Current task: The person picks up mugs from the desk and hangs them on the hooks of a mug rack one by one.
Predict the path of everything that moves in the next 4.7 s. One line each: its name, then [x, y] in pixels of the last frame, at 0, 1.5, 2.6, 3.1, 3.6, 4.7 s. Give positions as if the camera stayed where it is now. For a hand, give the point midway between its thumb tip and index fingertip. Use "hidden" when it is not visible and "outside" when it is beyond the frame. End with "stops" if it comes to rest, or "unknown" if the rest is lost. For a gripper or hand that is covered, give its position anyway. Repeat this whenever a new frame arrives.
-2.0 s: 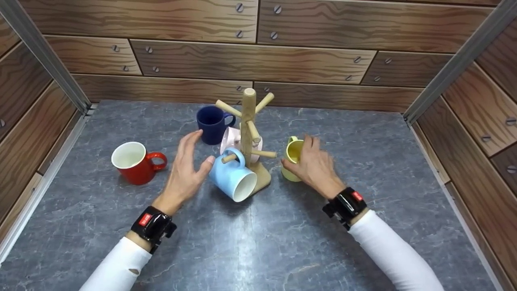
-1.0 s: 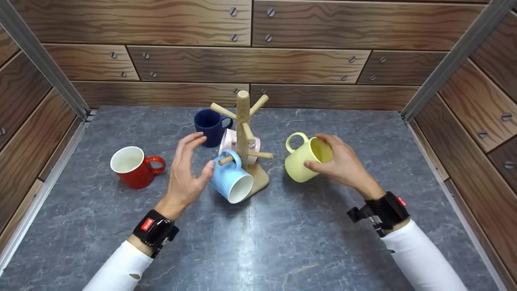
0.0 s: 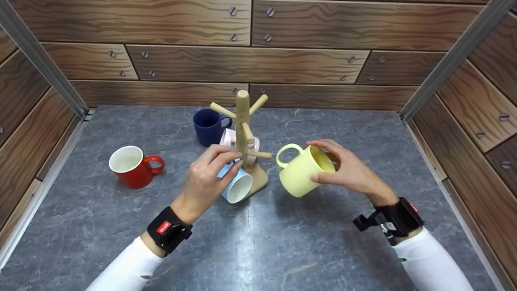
yellow mug: [305, 171] [286, 169] [270, 167] stops
left hand: [250, 162] [280, 157] [269, 160] [265, 162] [239, 151] [225, 111]
right hand: [315, 165] [299, 162] [284, 160] [283, 156] [297, 130] [273, 101]

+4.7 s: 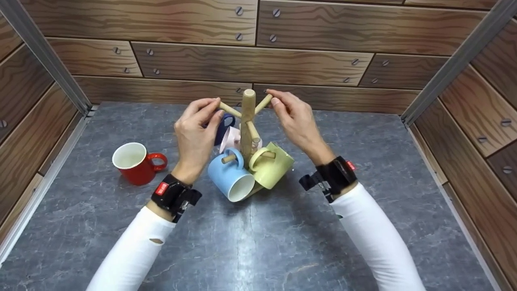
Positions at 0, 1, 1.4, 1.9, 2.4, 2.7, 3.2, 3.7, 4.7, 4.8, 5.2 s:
yellow mug: [272, 167] [276, 172] [279, 177] stops
wooden mug rack: [247, 137] [256, 137] [263, 136] [269, 135] stops
left hand: [230, 109] [246, 104] [254, 100] [264, 99] [252, 105] [232, 114] [194, 131] [172, 147] [161, 158] stops
right hand: [278, 101] [293, 108] [302, 114] [308, 119] [314, 111] [321, 114] [329, 125] [333, 132] [330, 138] stops

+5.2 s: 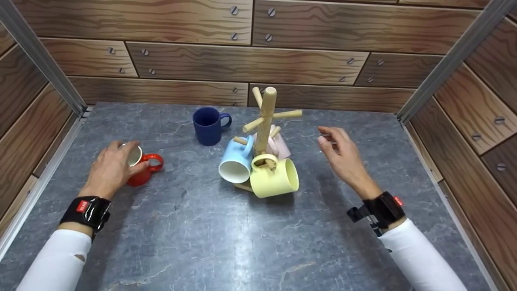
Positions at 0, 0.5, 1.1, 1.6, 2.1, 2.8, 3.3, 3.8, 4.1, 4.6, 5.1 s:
red mug: [136, 165] [149, 158] [174, 155] [195, 161] [211, 167] [221, 164] [229, 155] [236, 150] [237, 149] [241, 147] [245, 145]
left hand: [155, 158] [164, 147] [182, 142] [199, 145] [216, 149] [225, 143] [231, 132] [237, 127] [240, 126] [245, 124] [248, 124]
right hand: [325, 138] [333, 134] [325, 137] [310, 143] [279, 156] [252, 166] [259, 157] [265, 151] [267, 149] [271, 147] [274, 144]

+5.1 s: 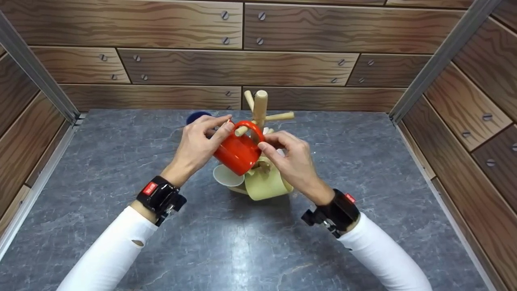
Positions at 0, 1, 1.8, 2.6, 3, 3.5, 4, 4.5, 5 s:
yellow mug: [267, 183] [267, 183] [267, 183] [267, 183] [266, 179] [268, 184] [259, 185] [249, 180] [236, 177]
red mug: [238, 149] [240, 148] [244, 151] [244, 151] [243, 149] [247, 144] [248, 130] [247, 128] [247, 124]
wooden mug rack: [258, 125] [258, 125] [258, 125] [258, 125] [260, 128] [268, 135] [272, 138] [270, 138] [266, 138]
left hand: [241, 127] [234, 126] [251, 137] [252, 140] [249, 137] [251, 129] [253, 118] [254, 110] [255, 106]
right hand: [268, 147] [279, 142] [298, 118] [296, 119] [297, 123] [303, 132] [298, 142] [286, 146] [274, 147]

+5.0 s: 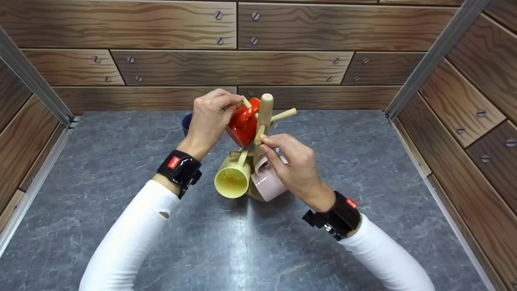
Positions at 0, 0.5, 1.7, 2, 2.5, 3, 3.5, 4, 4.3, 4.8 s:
dark blue mug: [187, 124] [187, 124] [187, 124] [187, 124] [204, 126] [203, 129] [194, 133] [185, 132] [180, 134] [176, 137]
left hand: [250, 106] [239, 105] [216, 120] [214, 123] [214, 124] [213, 127] [206, 127] [191, 125] stops
right hand: [269, 147] [285, 145] [317, 168] [318, 171] [318, 171] [317, 169] [316, 167] stops

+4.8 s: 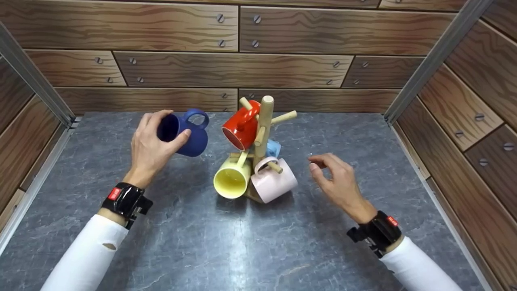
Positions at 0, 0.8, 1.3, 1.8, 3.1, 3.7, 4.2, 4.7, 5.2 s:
dark blue mug: [185, 135] [194, 146] [210, 159] [225, 170] [238, 166] [243, 161] [247, 158] [252, 157] [257, 158]
left hand: [191, 127] [198, 136] [213, 148] [229, 160] [242, 153] [246, 149] [249, 145] [250, 146] [242, 145]
right hand: [316, 165] [314, 164] [305, 168] [288, 169] [275, 162] [278, 155] [281, 150] [283, 146] [284, 144]

